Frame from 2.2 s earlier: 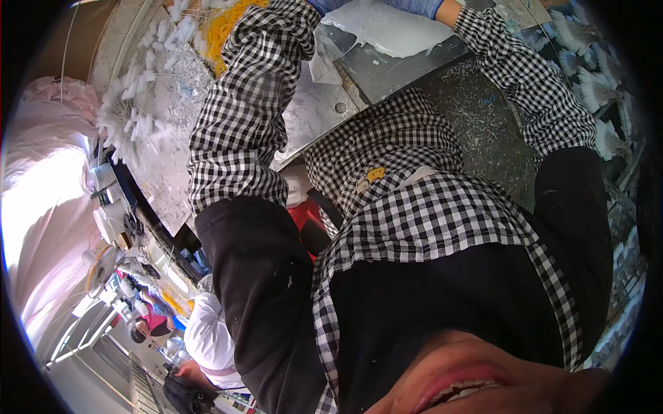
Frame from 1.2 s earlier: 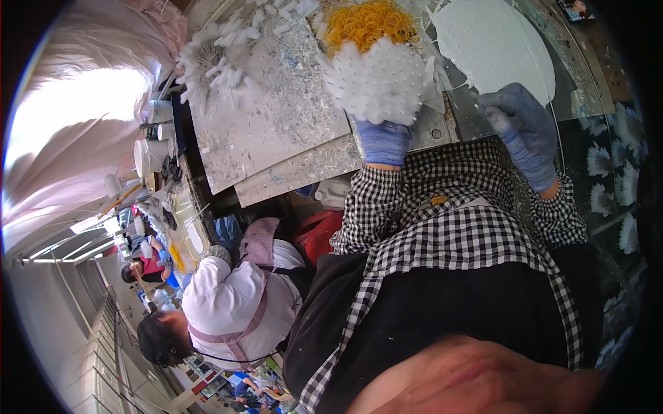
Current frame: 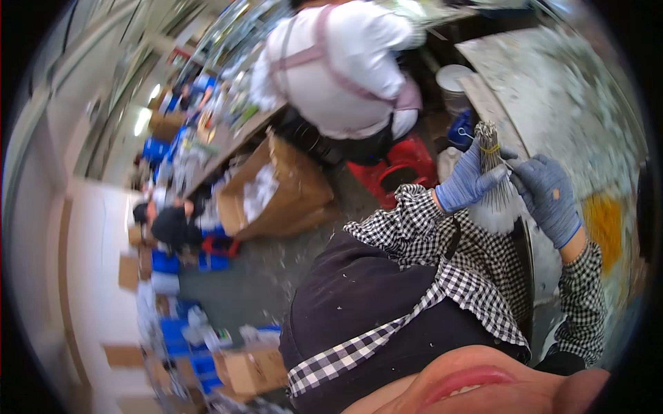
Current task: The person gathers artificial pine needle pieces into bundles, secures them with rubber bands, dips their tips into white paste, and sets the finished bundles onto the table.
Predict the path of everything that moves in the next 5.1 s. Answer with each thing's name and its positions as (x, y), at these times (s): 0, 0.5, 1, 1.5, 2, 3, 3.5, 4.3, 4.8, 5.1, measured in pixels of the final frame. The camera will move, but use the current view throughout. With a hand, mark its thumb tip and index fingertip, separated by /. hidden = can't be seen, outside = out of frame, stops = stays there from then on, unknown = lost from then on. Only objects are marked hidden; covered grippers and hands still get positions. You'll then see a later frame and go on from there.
rubber-banded bundle of white wire-stem needle pieces: (493, 181) (478, 144) (494, 149) (494, 162) (494, 169) (491, 152) (491, 162) (542, 213) (585, 224) (600, 287)
left hand: (504, 170)/(504, 144) (481, 120)/(470, 106) (464, 129)/(478, 129) (461, 138)/(484, 145) (461, 148)/(487, 158) (448, 146)/(475, 143) (451, 136)/(476, 139) (547, 232)/(563, 213) (593, 173)/(599, 200) (630, 263)/(632, 255)
right hand: (522, 184)/(516, 167) (542, 161)/(535, 135) (589, 246)/(606, 218) (589, 260)/(604, 230) (586, 261)/(600, 232) (609, 216)/(618, 193) (592, 228)/(601, 206) (489, 333)/(500, 327) (518, 348)/(530, 341) (557, 375)/(569, 365)

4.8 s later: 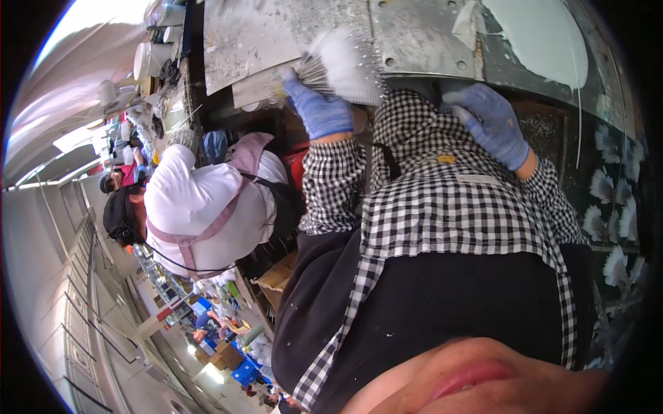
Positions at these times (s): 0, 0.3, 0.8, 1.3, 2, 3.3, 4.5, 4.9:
rubber-banded bundle of white wire-stem needle pieces: (334, 68) (379, 35) hidden hidden hidden (382, 58) (398, 62) (395, 63)
left hand: (285, 77)/(309, 56) (337, 9)/(334, 5) outside (540, 11)/outside (526, 44)/(544, 36) (336, 62)/(374, 49) (404, 44)/(388, 18) (398, 50)/(389, 14)
right hand: (458, 116)/(450, 103) (470, 62)/(457, 47) (475, 45)/(491, 34) (519, 41)/(523, 38) (509, 61)/(515, 50) (478, 132)/(477, 131) (436, 78)/(429, 65) (436, 72)/(424, 71)

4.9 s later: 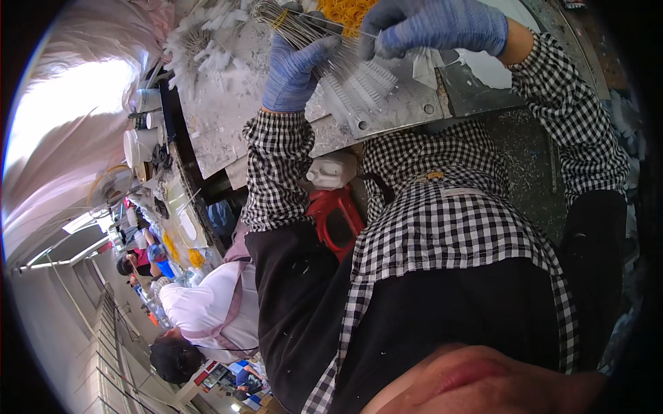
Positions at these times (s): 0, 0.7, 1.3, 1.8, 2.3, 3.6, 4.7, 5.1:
rubber-banded bundle of white wire-stem needle pieces: (331, 60) (317, 55) (331, 40) (418, 6) hidden hidden (436, 77) (279, 30)
left hand: (328, 43)/(302, 8) (293, 48)/(283, 5) (310, 12)/outside outside outside outside (379, 58)/(431, 52) outside
right hand: (377, 52)/(366, 56) (360, 59)/(350, 47) (358, 44)/(351, 33) (445, 3)/outside (467, 12)/(463, 3) (470, 15)/outside outside unknown

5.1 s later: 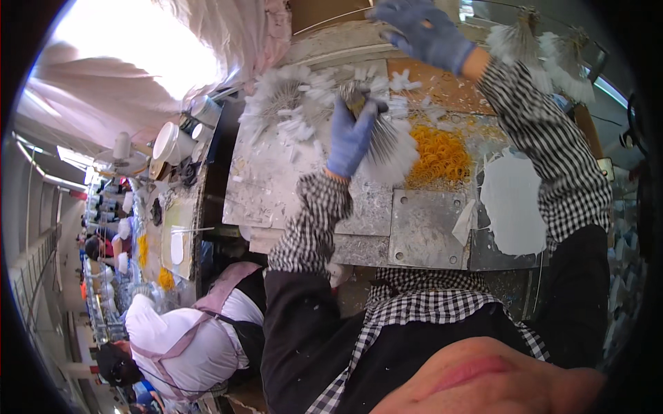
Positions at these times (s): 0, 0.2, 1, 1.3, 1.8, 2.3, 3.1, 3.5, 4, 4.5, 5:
rubber-banded bundle of white wire-stem needle pieces: (379, 135) (345, 117) (318, 108) (325, 112) (373, 90) (443, 69) (460, 79) (460, 79) hidden hidden hidden
small loose bunch of white needle pieces: hidden hidden hidden hidden hidden hidden (414, 112) (407, 121) (383, 173) (361, 198) (361, 198)
left hand: (374, 104)/(369, 93) (339, 80)/(334, 76) (305, 72)/(292, 70) (312, 78)/(296, 73) (377, 57)/(362, 48) (448, 24)/(441, 16) (397, 89)/(422, 86) (393, 90)/(414, 81) (351, 208)/(360, 191) (347, 225)/(359, 201) (374, 190)/(369, 185)
right hand: (390, 33)/(380, 14) (367, 31)/(359, 13) (369, 40)/(357, 32) (366, 44)/(353, 35) (385, 43)/(363, 28) (409, 192)/(403, 181) (439, 122)/(441, 103) (444, 132)/(438, 118) (434, 199)/(423, 175) (410, 190)/(416, 183) (396, 198)/(399, 191)

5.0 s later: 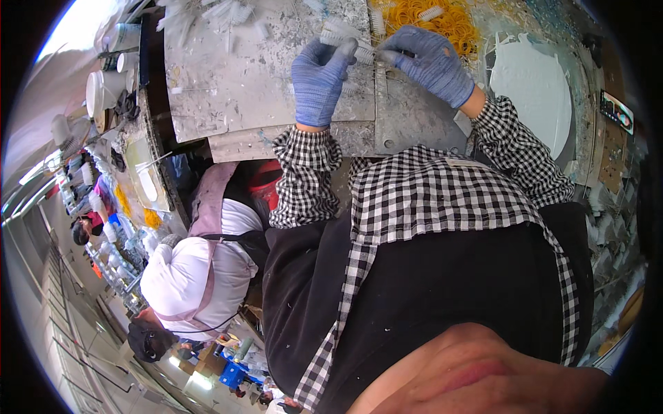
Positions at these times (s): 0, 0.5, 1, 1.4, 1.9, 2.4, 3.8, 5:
single white needle piece on wire stem: hidden (345, 77) (371, 114) (362, 125) (393, 132) (394, 137) hidden hidden
left hand: (354, 49)/(345, 43) (359, 82)/(363, 77) (392, 131)/(393, 122) (376, 131)/(373, 125) (393, 140)/(383, 133) (386, 145)/(382, 135) (324, 64)/(323, 55) (387, 146)/(396, 134)
right hand: (386, 56)/(387, 48) (383, 88)/(374, 80) (405, 117)/(410, 131) (407, 104)/(403, 118) (416, 133)/(402, 124) (426, 134)/(411, 129) (386, 77)/(387, 64) (415, 138)/(414, 137)

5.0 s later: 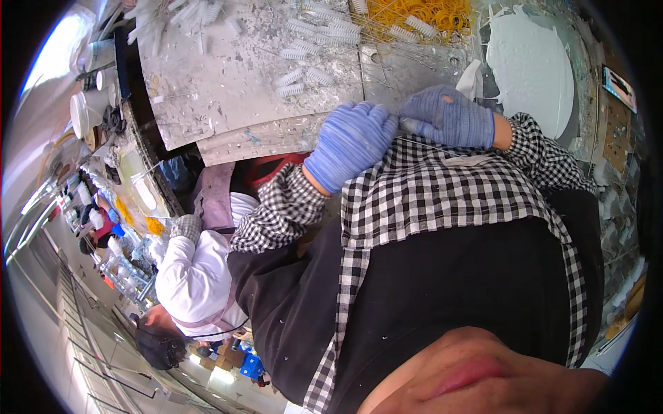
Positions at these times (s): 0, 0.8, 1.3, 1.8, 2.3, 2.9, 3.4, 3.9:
small loose bunch of white needle pieces: (331, 31) (331, 31) (331, 31) (331, 31) (331, 31) (331, 31) (339, 32) (358, 41)
single white needle piece on wire stem: hidden hidden (424, 36) (432, 44) (456, 57) hidden hidden hidden
left hand: (378, 133)/(387, 120) (284, 58)/(276, 68) (252, 52)/(247, 51) (296, 30)/(277, 23) (268, 25)/(262, 14) (284, 84)/(292, 62) (334, 64)/(356, 42) (353, 57)/(363, 50)
right hand: (407, 124)/(406, 120) (412, 26)/(411, 10) (425, 24)/(425, 15) (427, 31)/(435, 20) (462, 43)/(451, 32) (394, 32)/(392, 24) (364, 37)/(359, 30) (403, 16)/(398, 11)

